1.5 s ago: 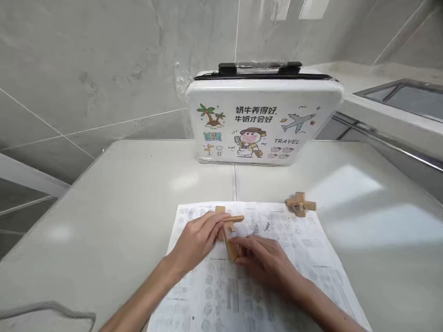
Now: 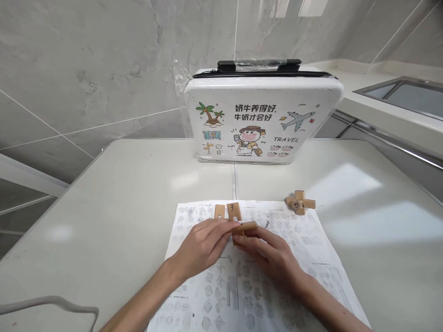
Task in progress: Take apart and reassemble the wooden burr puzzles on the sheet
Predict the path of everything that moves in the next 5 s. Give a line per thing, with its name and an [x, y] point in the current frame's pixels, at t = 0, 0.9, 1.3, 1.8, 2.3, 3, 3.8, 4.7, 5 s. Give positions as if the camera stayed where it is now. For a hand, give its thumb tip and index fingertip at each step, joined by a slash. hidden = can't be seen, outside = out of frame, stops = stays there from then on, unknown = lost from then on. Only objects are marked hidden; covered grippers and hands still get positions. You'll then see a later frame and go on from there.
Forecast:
flat wooden piece with closed slot: [244, 227] [239, 230] [241, 234] [241, 238] [241, 240] [240, 238] [206, 204] [224, 216] [222, 216]
flat notched wooden piece marked 3: [235, 216] [231, 219] [228, 220] [224, 226] [225, 225] [226, 228] [199, 205] [214, 217] [214, 215]
flat notched wooden piece marked 1: [219, 213] [219, 213] [219, 213] [219, 213] [219, 213] [219, 213] [219, 213] [243, 239] [240, 234]
left hand: [228, 234]/[240, 225] [230, 237]/[229, 214] [228, 221]/[231, 232] [233, 235]/[240, 231] [232, 229]/[244, 239] [232, 227]/[243, 241] [199, 197]/[215, 205] [215, 208]/[231, 216] [213, 206]/[226, 216]
right hand: [244, 245]/[232, 239] [245, 244]/[233, 245] [243, 247]/[234, 249] [241, 251]/[229, 253] [241, 255]/[229, 256] [241, 254]/[232, 258] [241, 250]/[232, 233] [240, 242]/[238, 232] [246, 234]/[244, 237]

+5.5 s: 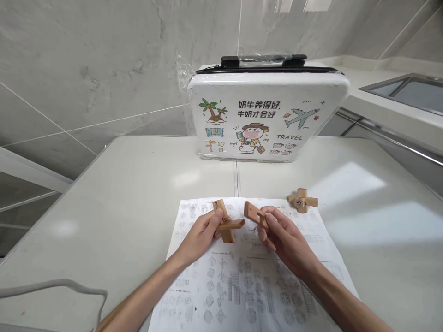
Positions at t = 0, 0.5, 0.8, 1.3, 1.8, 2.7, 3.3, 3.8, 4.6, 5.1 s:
flat wooden piece with closed slot: [233, 224] [226, 239] [245, 246] [247, 244] [247, 242] [283, 192] stops
flat notched wooden piece marked 3: [224, 221] [228, 221] [232, 232] [237, 232] [236, 251] [283, 191] stops
flat notched wooden piece marked 1: [257, 217] [245, 242] [235, 246] [232, 246] [230, 239] [284, 194] stops
left hand: [223, 208]/[229, 227] [230, 217]/[234, 240] [233, 222]/[236, 247] [250, 274]/[242, 215] [247, 261]/[244, 227] [229, 214]/[232, 213] [237, 233]/[232, 243] [235, 230]/[233, 240] stops
right hand: [265, 212]/[259, 219] [257, 229]/[251, 233] [250, 236]/[242, 235] [245, 234]/[244, 235] [244, 247]/[244, 261] [280, 199]/[273, 203] [241, 234]/[243, 247] [243, 232]/[245, 243] [242, 229]/[244, 240] [243, 230]/[244, 240]

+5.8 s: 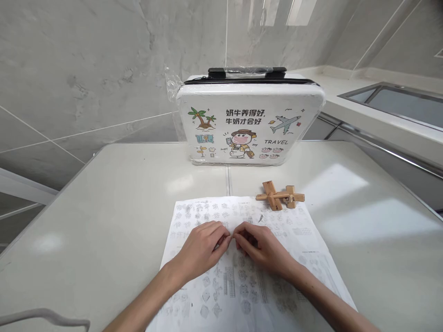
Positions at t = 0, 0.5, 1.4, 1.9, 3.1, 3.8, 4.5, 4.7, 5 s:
small light wooden block burr puzzle: [291, 197] [291, 197] [291, 197] [291, 197] [296, 195] [258, 229] [233, 253] [233, 252] [231, 242]
left hand: [229, 238]/[226, 245] [229, 238]/[227, 245] [229, 237]/[225, 245] [229, 239]/[227, 245] [229, 239]/[227, 245] [236, 249]/[232, 233] [236, 303]/[244, 241] [238, 295]/[242, 240] [241, 269]/[234, 235]
right hand: [235, 236]/[236, 246] [235, 236]/[236, 245] [243, 224]/[247, 239] [296, 196]/[293, 218] [295, 195]/[293, 202] [257, 238]/[261, 252] [241, 265]/[241, 270] [237, 265]/[244, 263] [238, 254]/[235, 248]

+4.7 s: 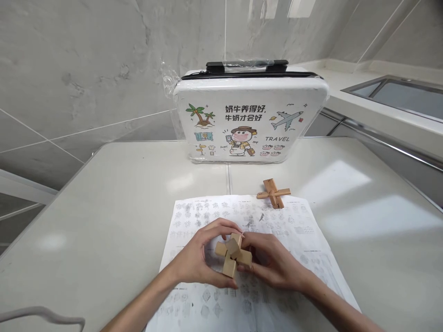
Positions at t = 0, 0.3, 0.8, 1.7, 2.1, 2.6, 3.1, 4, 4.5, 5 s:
small light wooden block burr puzzle: [233, 255] [231, 243] [228, 237] [232, 229] [231, 226] [227, 225] [228, 230] [229, 234] [225, 239] [199, 209]
left hand: [239, 296]/[243, 240] [241, 270]/[234, 234] [242, 260]/[231, 229] [239, 249]/[229, 220] [229, 231]/[223, 232] [215, 222]/[209, 229] [219, 233]/[212, 238] [232, 257]/[230, 214] [232, 252]/[236, 222] [211, 214]/[199, 195]
right hand: [238, 265]/[245, 263] [238, 253]/[236, 248] [242, 242]/[236, 240] [245, 230]/[241, 230] [243, 235]/[239, 235] [247, 234]/[251, 236] [250, 236]/[255, 240] [243, 244]/[246, 242] [240, 249]/[238, 244] [241, 241]/[240, 240]

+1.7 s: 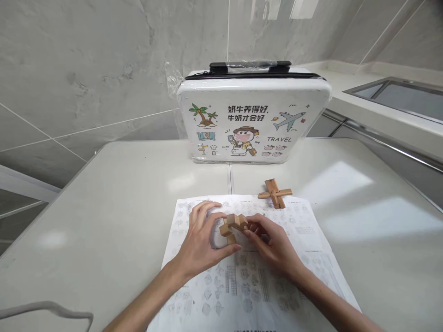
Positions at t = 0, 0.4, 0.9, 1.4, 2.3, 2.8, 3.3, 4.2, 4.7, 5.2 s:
flat wooden piece with closed slot: [275, 194] [275, 194] [275, 194] [275, 194] [275, 194] [275, 194] [275, 194] [275, 194] [276, 195] [242, 219]
flat notched wooden piece marked 3: [276, 194] [276, 194] [276, 194] [276, 194] [276, 194] [276, 194] [276, 194] [276, 194] [274, 191] [237, 222]
flat notched wooden piece marked 1: [276, 196] [276, 196] [276, 196] [276, 196] [276, 196] [276, 196] [276, 196] [276, 196] [276, 196] [252, 213]
small light wooden block burr puzzle: [233, 228] [232, 225] [228, 224] [230, 229] [231, 233] [227, 237] [201, 208] [191, 205] [184, 203] [184, 203]
left hand: [240, 247]/[230, 219] [230, 230]/[224, 230] [216, 221]/[210, 228] [220, 232]/[214, 236] [233, 256]/[231, 213] [233, 250]/[237, 221] [212, 213]/[201, 194] [209, 213]/[203, 192] [220, 226]/[224, 220] [233, 238]/[224, 210]
right hand: [246, 229]/[242, 228] [244, 234]/[241, 234] [249, 233]/[252, 235] [251, 235]/[257, 239] [244, 243]/[247, 241] [241, 248]/[239, 243] [242, 240]/[241, 239] [249, 225]/[246, 232] [278, 199]/[277, 208] [258, 223]/[259, 242]

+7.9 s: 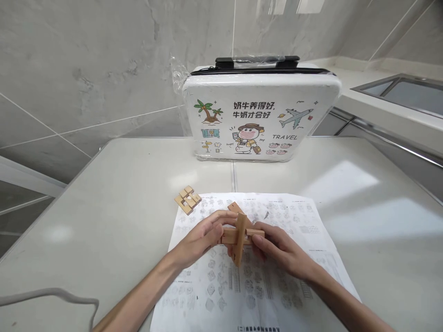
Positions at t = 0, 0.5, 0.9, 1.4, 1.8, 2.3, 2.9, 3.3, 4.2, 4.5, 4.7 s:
flat wooden piece with closed slot: [240, 239] [228, 247] [225, 251] [227, 249] [220, 244] [220, 227] [221, 234] [221, 235] [199, 224] [192, 220] [192, 220]
flat notched wooden piece marked 3: [242, 236] [242, 245] [241, 250] [241, 247] [239, 241] [251, 208] [243, 212] [243, 217] [215, 214] [205, 213] [205, 213]
flat notched wooden piece marked 1: [236, 210] [236, 210] [236, 210] [236, 210] [236, 210] [236, 210] [236, 210] [236, 210] [220, 199] [218, 203] [218, 203]
left hand: [226, 228]/[240, 221] [224, 242]/[238, 234] [221, 246]/[237, 239] [222, 248]/[237, 238] [217, 233]/[228, 229] [228, 215]/[226, 223] [221, 217]/[221, 214] [221, 217]/[220, 218] [223, 220]/[226, 212] [237, 245]/[234, 248] [243, 261]/[234, 269]
right hand: [251, 236]/[253, 253] [248, 242]/[260, 262] [249, 248]/[258, 264] [249, 244]/[257, 260] [250, 238]/[258, 255] [261, 211]/[257, 219] [255, 218]/[251, 221] [252, 222]/[247, 218] [250, 235]/[235, 225] [250, 235]/[238, 233] [249, 234]/[241, 236]

